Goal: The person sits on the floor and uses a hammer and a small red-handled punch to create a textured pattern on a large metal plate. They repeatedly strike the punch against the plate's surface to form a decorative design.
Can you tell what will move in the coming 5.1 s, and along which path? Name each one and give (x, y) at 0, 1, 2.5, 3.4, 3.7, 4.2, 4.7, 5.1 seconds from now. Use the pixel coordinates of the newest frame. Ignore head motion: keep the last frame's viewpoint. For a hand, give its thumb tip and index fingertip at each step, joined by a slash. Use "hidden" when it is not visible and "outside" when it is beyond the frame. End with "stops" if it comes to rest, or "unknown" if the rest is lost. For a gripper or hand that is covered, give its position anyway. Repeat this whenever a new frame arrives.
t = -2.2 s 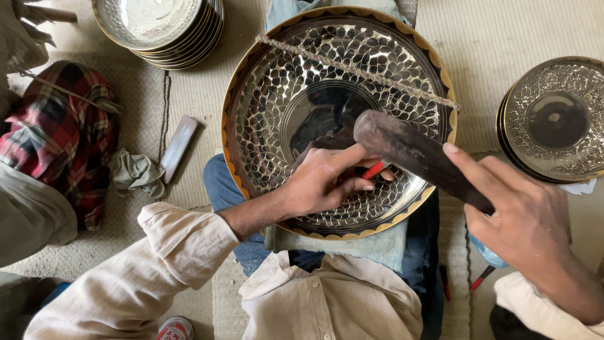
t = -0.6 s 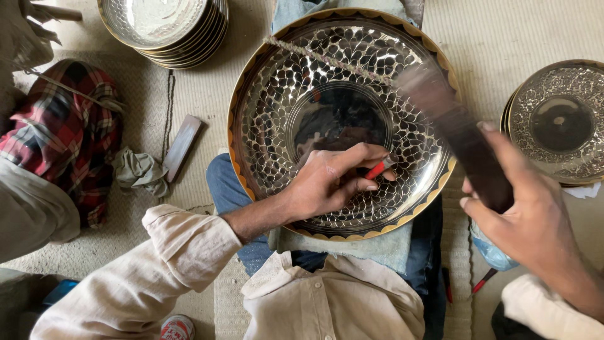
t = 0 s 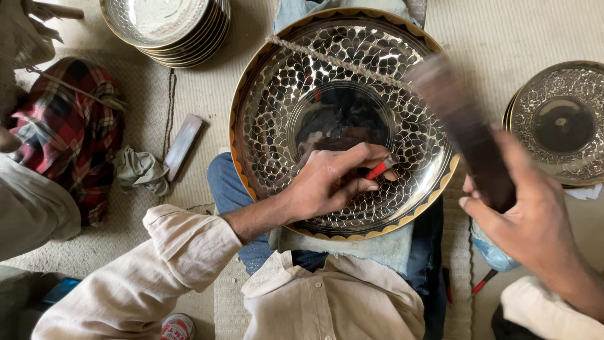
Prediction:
dark wooden mallet stick: (464, 132) (431, 154) (450, 142) (542, 116) (451, 145) (420, 160) (439, 155) (423, 163)
right hand: (468, 196)/(488, 123) (467, 196)/(480, 131) (471, 202)/(465, 141) (469, 193)/(498, 151) (469, 204)/(474, 144) (460, 195)/(478, 145) (466, 197)/(484, 138) (466, 198)/(478, 146)

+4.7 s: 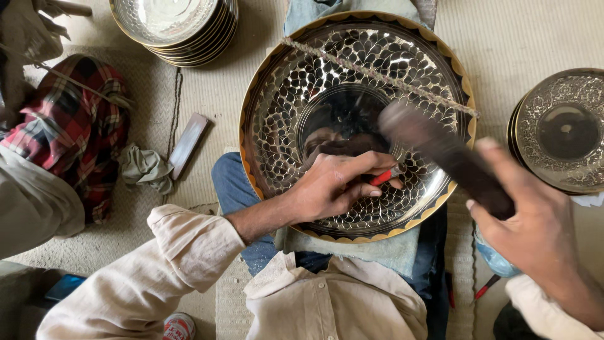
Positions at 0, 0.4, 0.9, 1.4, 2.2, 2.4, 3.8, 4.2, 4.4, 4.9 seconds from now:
dark wooden mallet stick: (446, 159) (430, 167) (437, 173) (503, 219) (550, 247) (552, 246) (442, 206) (489, 192) (536, 198) (513, 209)
small red-handled punch: (382, 178) (382, 180) (382, 182) (377, 164) (396, 206) (393, 207) (394, 207) (397, 205) stops
left hand: (379, 190)/(395, 162) (380, 190)/(398, 163) (376, 193)/(396, 169) (375, 179)/(388, 149) (384, 217)/(414, 190) (384, 220)/(415, 197) (378, 219)/(413, 195) (386, 220)/(416, 191) (385, 220)/(419, 192) (393, 222)/(421, 191)
right hand: (472, 201)/(492, 143) (472, 203)/(486, 151) (477, 215)/(470, 164) (430, 235)/(460, 224) (468, 264)/(521, 245) (479, 268)/(550, 246) (466, 246)/(493, 206) (473, 242)/(486, 225) (472, 244)/(511, 205) (481, 246)/(553, 216)

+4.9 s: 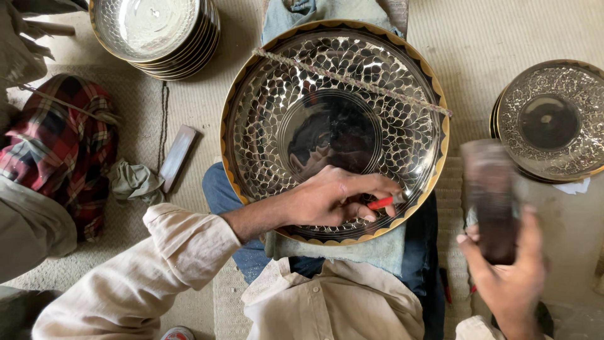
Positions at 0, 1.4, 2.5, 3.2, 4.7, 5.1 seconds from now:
dark wooden mallet stick: (493, 201) (515, 167) (446, 193) (540, 218) (450, 174) (479, 172)
small red-handled punch: (382, 202) (384, 200) (377, 189) stops
left hand: (377, 220)/(401, 188) (375, 218)/(399, 187) (378, 203)/(395, 174) (374, 208)/(390, 174) (374, 208)/(390, 177) (367, 203)/(387, 174)
right hand: (466, 239)/(530, 205) (457, 225)/(474, 187) (438, 237)/(464, 197) (472, 234)/(548, 220) (464, 222)/(480, 164) (465, 210)/(530, 163)

